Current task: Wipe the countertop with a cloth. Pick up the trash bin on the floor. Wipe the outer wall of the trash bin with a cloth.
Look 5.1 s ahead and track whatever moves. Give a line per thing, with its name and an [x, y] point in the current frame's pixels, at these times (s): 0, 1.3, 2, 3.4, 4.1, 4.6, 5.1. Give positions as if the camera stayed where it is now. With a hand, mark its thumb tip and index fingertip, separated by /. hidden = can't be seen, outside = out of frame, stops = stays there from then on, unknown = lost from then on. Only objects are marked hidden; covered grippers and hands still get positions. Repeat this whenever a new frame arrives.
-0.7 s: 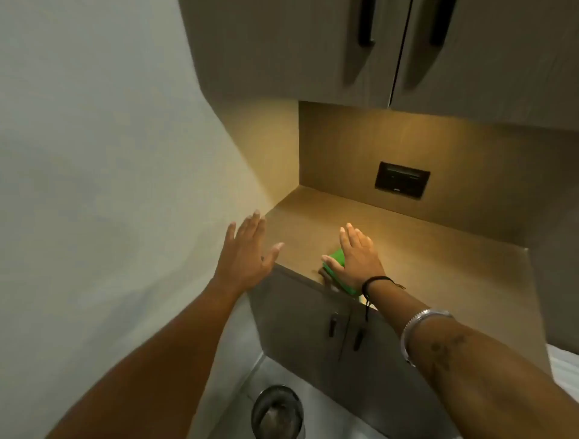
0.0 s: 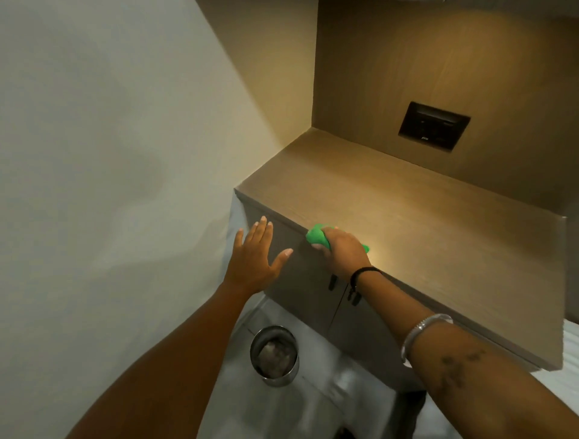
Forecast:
green cloth: [331, 241] [308, 370] [271, 361] [270, 379] [270, 380] [268, 387] [278, 368]
perforated metal trash bin: [275, 356] [286, 359] [283, 384] [274, 404] [277, 397] [272, 401] [285, 390]
left hand: [288, 250]/[269, 224] [282, 368]/[288, 368] [258, 400]/[265, 393] [255, 410]/[263, 398] [259, 407]/[265, 401] [255, 399]/[259, 393] [271, 397]/[276, 394]
right hand: [315, 244]/[320, 233] [310, 367]/[311, 361] [269, 363]/[271, 356] [269, 379]/[271, 373] [268, 387]/[270, 375] [265, 395]/[266, 384] [276, 374]/[279, 363]

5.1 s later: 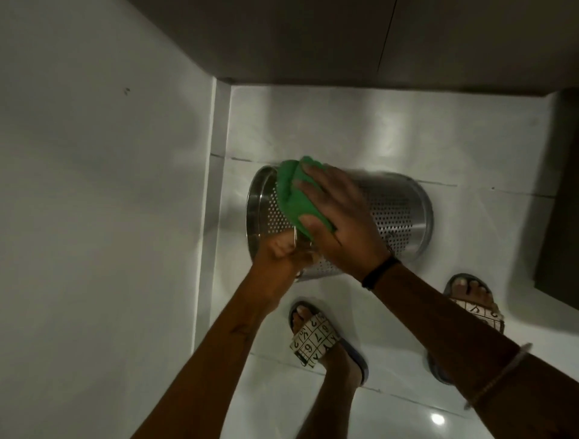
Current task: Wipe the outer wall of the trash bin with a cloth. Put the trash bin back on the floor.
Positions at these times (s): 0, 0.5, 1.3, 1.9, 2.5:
green cloth: [301, 195] [263, 190] [354, 213] [389, 238] [393, 119]
perforated metal trash bin: [340, 220] [340, 209] [326, 263] [315, 263] [238, 213]
left hand: [317, 253]/[326, 244] [298, 250]/[300, 238] [298, 278]/[298, 257] [322, 281]/[321, 267] [292, 262]/[283, 225]
right hand: [303, 209]/[298, 181] [259, 213]/[253, 186] [340, 204]/[351, 209] [381, 219]/[381, 225] [423, 83]/[357, 73]

